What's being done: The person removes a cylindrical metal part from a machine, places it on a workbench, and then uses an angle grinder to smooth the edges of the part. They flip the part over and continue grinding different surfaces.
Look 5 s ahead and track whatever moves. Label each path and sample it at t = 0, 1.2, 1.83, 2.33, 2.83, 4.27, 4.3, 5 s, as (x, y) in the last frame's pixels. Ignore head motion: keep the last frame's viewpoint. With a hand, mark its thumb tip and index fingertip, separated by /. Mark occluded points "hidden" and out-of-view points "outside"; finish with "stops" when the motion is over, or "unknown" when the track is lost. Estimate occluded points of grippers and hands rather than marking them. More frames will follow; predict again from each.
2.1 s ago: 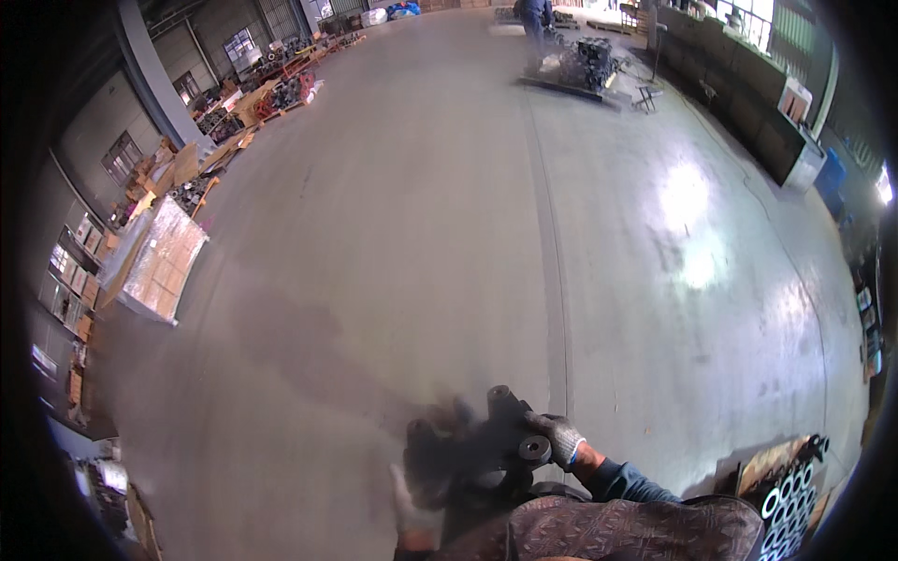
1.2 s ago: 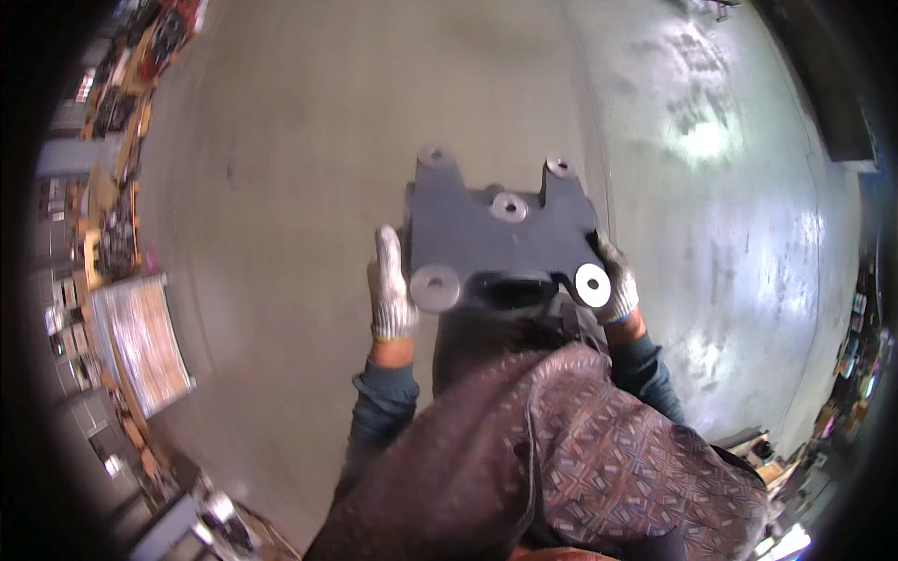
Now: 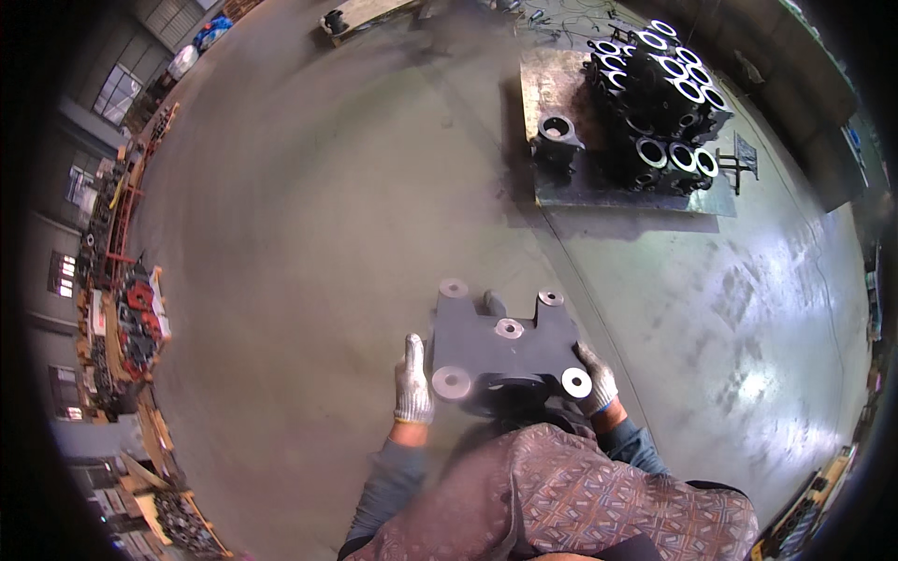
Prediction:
dark flanged cylindrical metal casting: (507, 348) (492, 35) (501, 14) (500, 18) (500, 20) (493, 30) (495, 31) (504, 53)
left hand: (409, 334)/(429, 336) outside outside outside outside outside outside (498, 13)/(494, 27)
right hand: (581, 341)/(560, 341) outside outside outside outside outside outside (529, 11)/(529, 17)

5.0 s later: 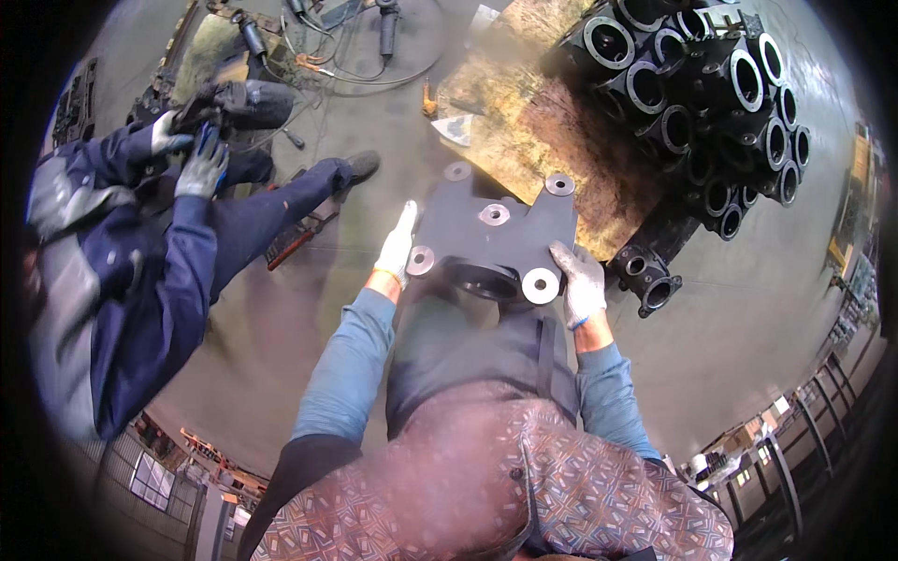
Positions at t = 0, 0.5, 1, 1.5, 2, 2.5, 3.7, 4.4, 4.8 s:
dark flanged cylindrical metal casting: (492, 236) (542, 177) (572, 147) (558, 149) (570, 164) stops
left hand: (408, 205)/(418, 212) (492, 149)/(498, 156) (493, 147)/(496, 154) (392, 281)/(401, 278) (369, 319)/(377, 329) (375, 344)/(378, 343) (411, 363)/(407, 365) (442, 371)/(434, 363) (448, 393)/(444, 389)
right hand: (555, 245)/(553, 243) (579, 176)/(580, 177) (573, 153)/(586, 158) (552, 177)/(570, 176) (549, 403)/(542, 402) (531, 414)/(528, 408) (510, 447)/(509, 441) (529, 439)/(528, 434) (548, 440)/(544, 434)

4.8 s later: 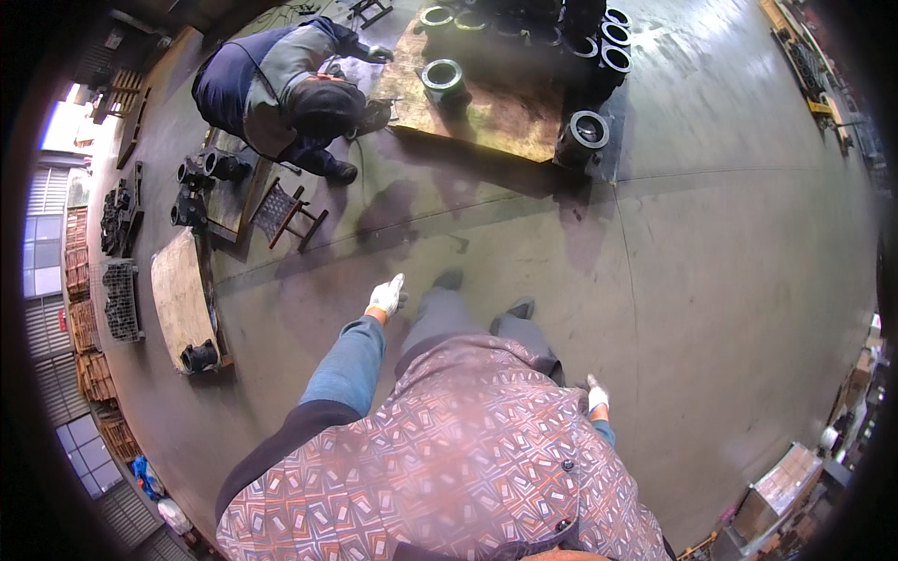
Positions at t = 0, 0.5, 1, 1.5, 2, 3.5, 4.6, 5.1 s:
dark flanged cylindrical metal casting: (445, 83) (445, 83) (445, 83) (445, 83) (445, 83) (453, 79) (432, 118) (522, 159)
left hand: (400, 274)/(404, 286) (393, 288)/(399, 298) (370, 284)/(376, 295) (360, 289)/(372, 299) (349, 262)/(364, 274) (409, 126)/(413, 132) (371, 96)/(384, 128) (439, 83)/(459, 128)
right hand: (589, 372)/(586, 376) (592, 362)/(589, 366) (566, 354)/(573, 362) (549, 285)/(552, 294) (531, 126)/(533, 134) (450, 79)/(463, 83) (493, 126)/(502, 115) (603, 184)/(604, 185)

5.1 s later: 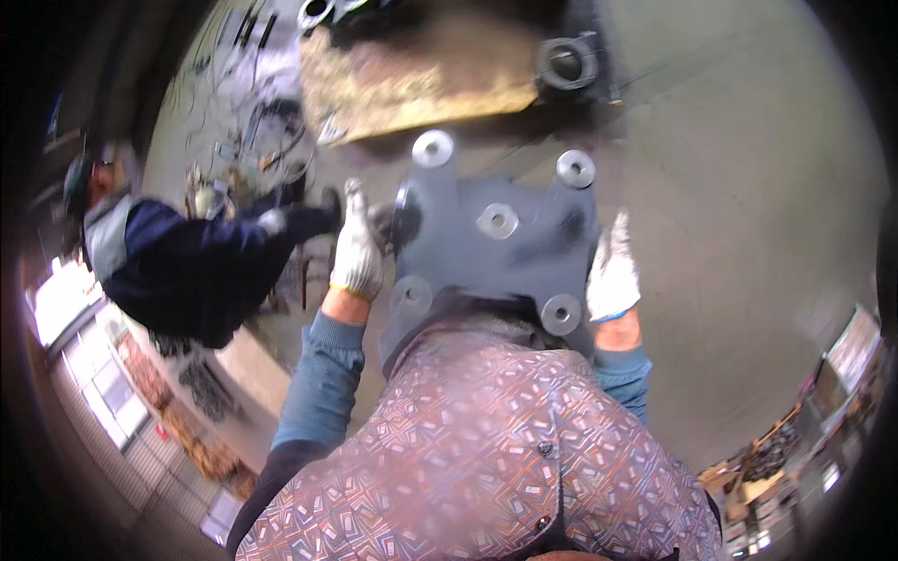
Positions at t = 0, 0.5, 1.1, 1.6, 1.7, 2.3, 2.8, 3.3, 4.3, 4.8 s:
dark flanged cylindrical metal casting: (494, 244) (745, 212) (843, 170) hidden hidden hidden hidden hidden hidden hidden
left hand: (349, 180)/(405, 201) (708, 98)/(704, 133) (829, 97)/(816, 114) unknown
right hand: (607, 223)/(609, 202) (773, 244)/(757, 225) (860, 210)/(850, 193) unknown

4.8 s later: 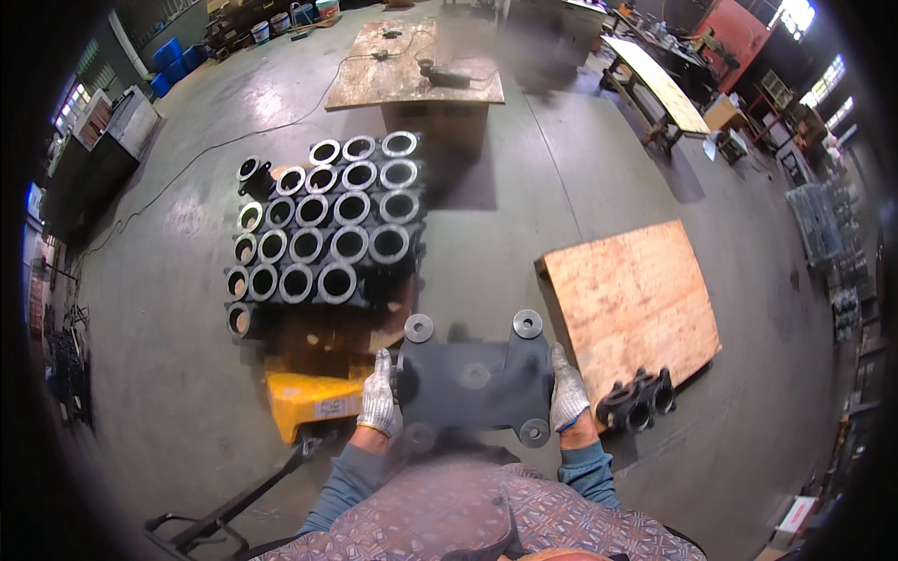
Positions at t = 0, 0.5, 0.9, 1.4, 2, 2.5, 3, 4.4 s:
dark flanged cylindrical metal casting: (474, 383) (527, 154) (536, 57) (527, 25) (495, 19) (481, 24) (461, 16) (465, 8)
corded angle grinder: (445, 77) (445, 77) (445, 77) (445, 77) (445, 77) (445, 77) (426, 78) (514, 1)
left hand: (383, 350)/(404, 368) (456, 158)/(454, 145) (478, 55)/(489, 75) (481, 27)/(494, 39) (463, 25)/(463, 38) (447, 39)/(460, 50) (431, 68)/(427, 76) (536, 4)/(516, 7)
right hand: (557, 345)/(540, 344) (580, 137)/(565, 145) (571, 41)/(564, 56) (550, 11)/(548, 24) (512, 4)/(510, 13) (491, 6)/(492, 11) (457, 17)/(460, 20) outside/(513, 1)

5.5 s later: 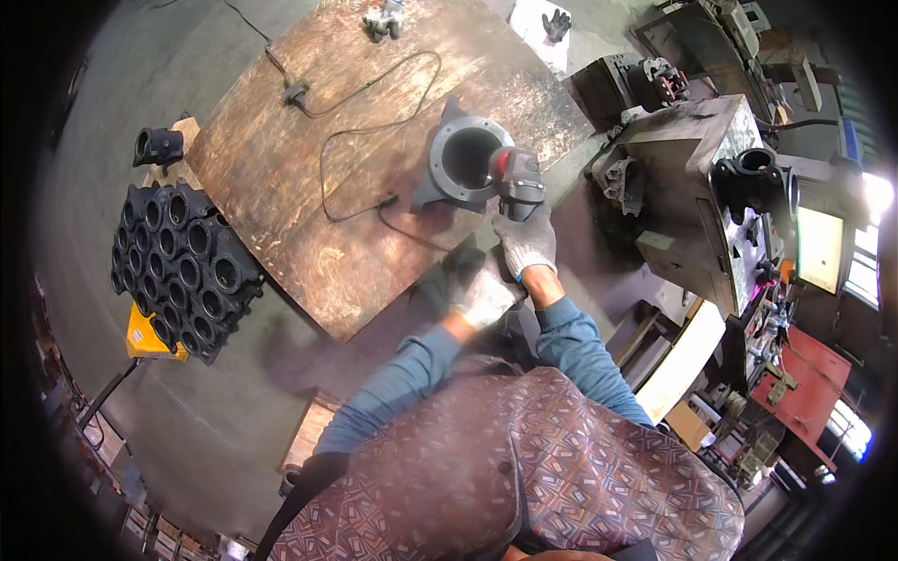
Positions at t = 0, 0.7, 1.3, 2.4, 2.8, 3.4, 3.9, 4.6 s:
corded angle grinder: (518, 199) (504, 164) (503, 156) (466, 175) (467, 195) (489, 225) (475, 219) (504, 215)
left hand: (525, 282)/(516, 244) (521, 247)/(513, 221) (533, 235)/(514, 210) (509, 239)/(503, 228) (507, 256)/(501, 239) (497, 298)/(485, 271) (485, 285)/(482, 267) (515, 298)/(504, 268)
right hand: (496, 214)/(525, 208) (490, 181)/(518, 177) (487, 176)/(514, 162) (463, 201)/(487, 178) (464, 222)/(486, 199) (480, 255)/(502, 239) (472, 247)/(489, 222) (497, 239)/(519, 219)

